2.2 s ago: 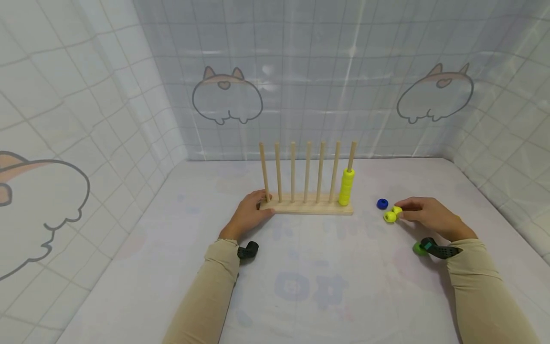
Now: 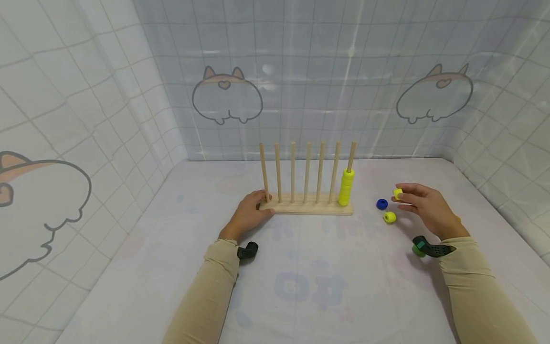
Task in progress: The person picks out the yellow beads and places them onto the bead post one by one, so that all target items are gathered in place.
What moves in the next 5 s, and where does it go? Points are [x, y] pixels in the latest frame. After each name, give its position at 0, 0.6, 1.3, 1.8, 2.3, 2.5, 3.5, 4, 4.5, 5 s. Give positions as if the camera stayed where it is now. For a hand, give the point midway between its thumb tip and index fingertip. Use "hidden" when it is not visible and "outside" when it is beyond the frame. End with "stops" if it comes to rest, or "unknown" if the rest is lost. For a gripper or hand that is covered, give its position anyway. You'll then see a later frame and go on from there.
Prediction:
yellow bead: [398, 194] [393, 192] [389, 190] [385, 187] [380, 181] [379, 178] [375, 171] [372, 167] [371, 159] [366, 150]
right hand: [392, 191] [387, 187] [383, 186] [378, 183] [374, 178] [373, 174] [367, 166] [365, 163] [363, 154] [359, 145]

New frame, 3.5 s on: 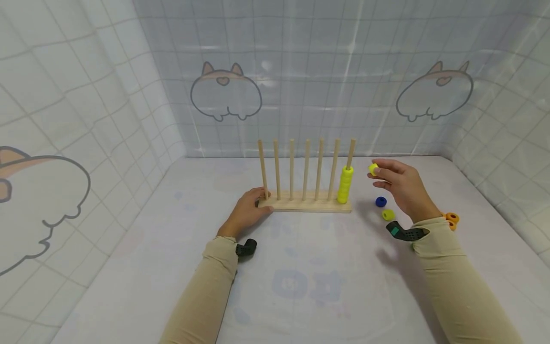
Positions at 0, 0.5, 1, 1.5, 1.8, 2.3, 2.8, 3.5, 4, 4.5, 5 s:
yellow bead: [374, 169] [371, 165] [370, 157] [365, 148] [365, 143] [363, 137] [359, 135] [355, 136] [355, 137] [354, 139] [352, 150]
right hand: [366, 165] [365, 161] [363, 152] [358, 143] [358, 138] [355, 132] [351, 130] [346, 132] stops

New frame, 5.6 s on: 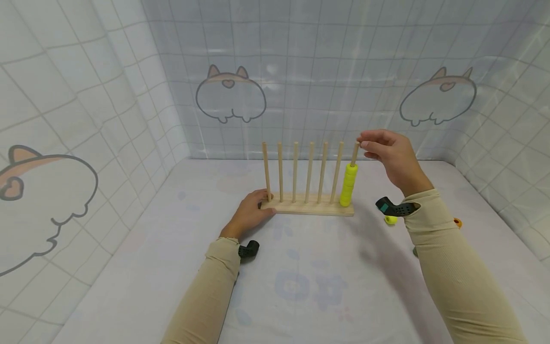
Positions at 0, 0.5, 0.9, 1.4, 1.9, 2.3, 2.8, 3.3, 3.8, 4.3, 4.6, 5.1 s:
right hand: [354, 139] [365, 147] [374, 160] [381, 177] [388, 187] [389, 196] [388, 203] [385, 215] [383, 218] [382, 219] [383, 216] [384, 209]

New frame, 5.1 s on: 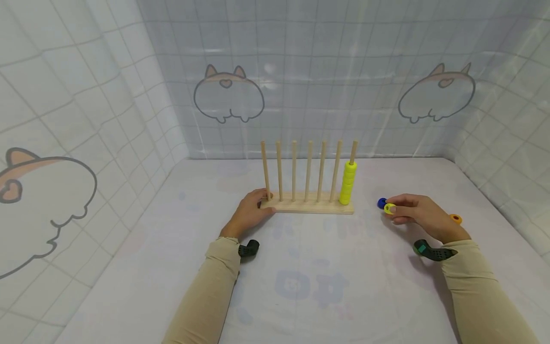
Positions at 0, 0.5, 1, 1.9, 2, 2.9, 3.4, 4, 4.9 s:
yellow bead: [390, 209] [391, 205] [393, 203] [393, 199] [393, 199] [389, 196] [385, 188] [384, 171] [371, 144]
right hand: [383, 207] [383, 204] [385, 201] [386, 197] [386, 197] [381, 194] [377, 186] [374, 169] [364, 141]

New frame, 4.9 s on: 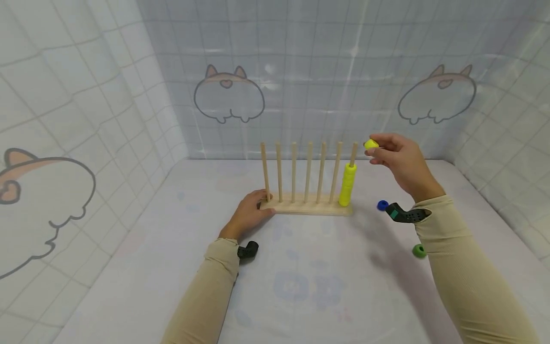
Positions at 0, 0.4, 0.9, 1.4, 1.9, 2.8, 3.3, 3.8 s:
yellow bead: [371, 145] [365, 139] [361, 138] [359, 138] [357, 138] [356, 145] stops
right hand: [364, 142] [357, 137] [353, 135] [350, 135] [349, 136] [347, 143] stops

